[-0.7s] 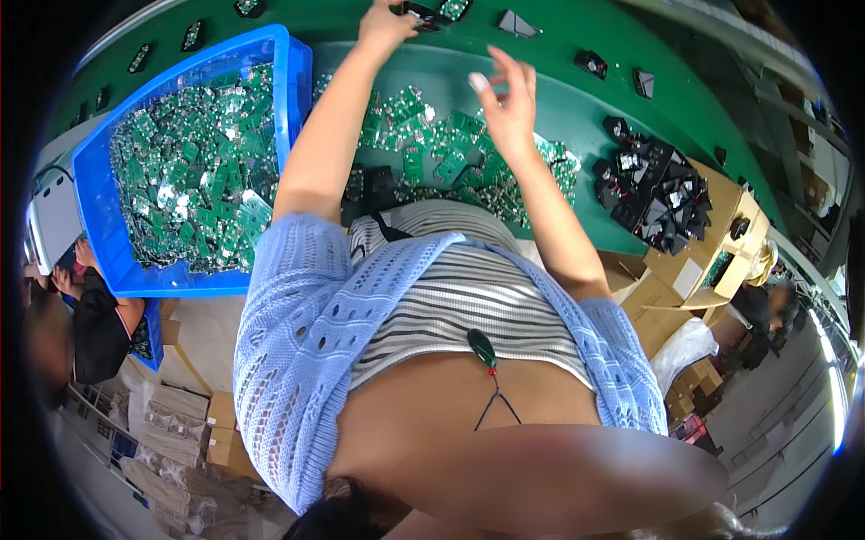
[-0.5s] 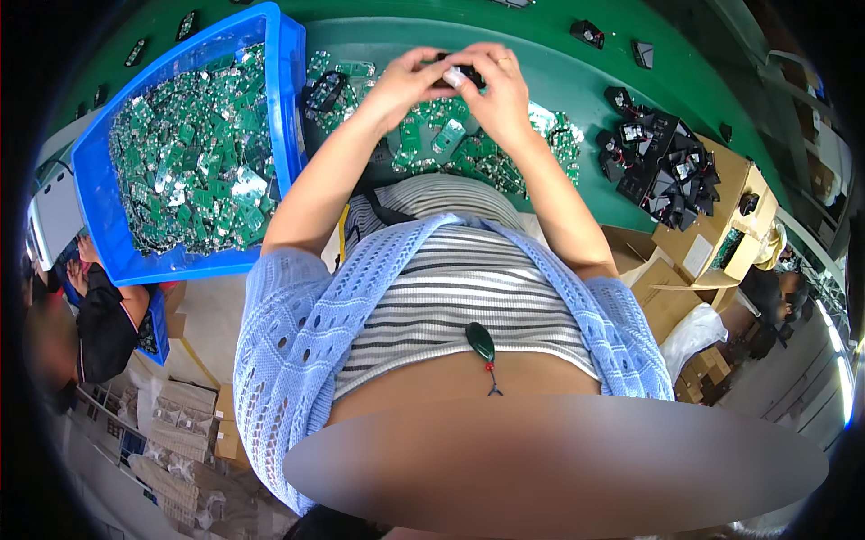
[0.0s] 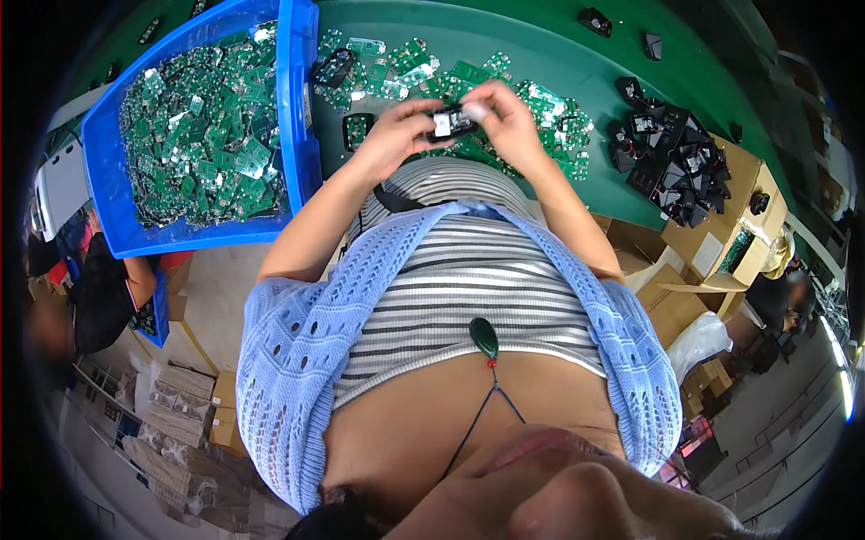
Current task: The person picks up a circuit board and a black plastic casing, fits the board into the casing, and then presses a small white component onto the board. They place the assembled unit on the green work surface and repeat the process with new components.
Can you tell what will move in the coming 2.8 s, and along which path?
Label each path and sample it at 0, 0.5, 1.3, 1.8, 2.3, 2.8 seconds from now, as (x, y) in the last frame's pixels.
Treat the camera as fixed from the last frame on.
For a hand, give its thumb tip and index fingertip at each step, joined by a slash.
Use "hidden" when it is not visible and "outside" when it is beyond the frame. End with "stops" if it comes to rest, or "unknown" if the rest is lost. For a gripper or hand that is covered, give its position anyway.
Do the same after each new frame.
black plastic casing: (453, 123) (432, 121) (440, 100) (466, 101) (473, 123) (467, 140)
green circuit board: hidden hidden (488, 144) (471, 136) (480, 116) (484, 125)
left hand: (433, 114)/(444, 103) (432, 117)/(433, 109) (437, 88)/(440, 87) (467, 96)/(466, 98) (471, 120)/(477, 101) (481, 138)/(484, 113)
right hand: (467, 106)/(467, 96) (489, 81)/(483, 67) (526, 103)/(516, 93) (506, 148)/(526, 146) (518, 128)/(542, 101) (500, 152)/(503, 138)

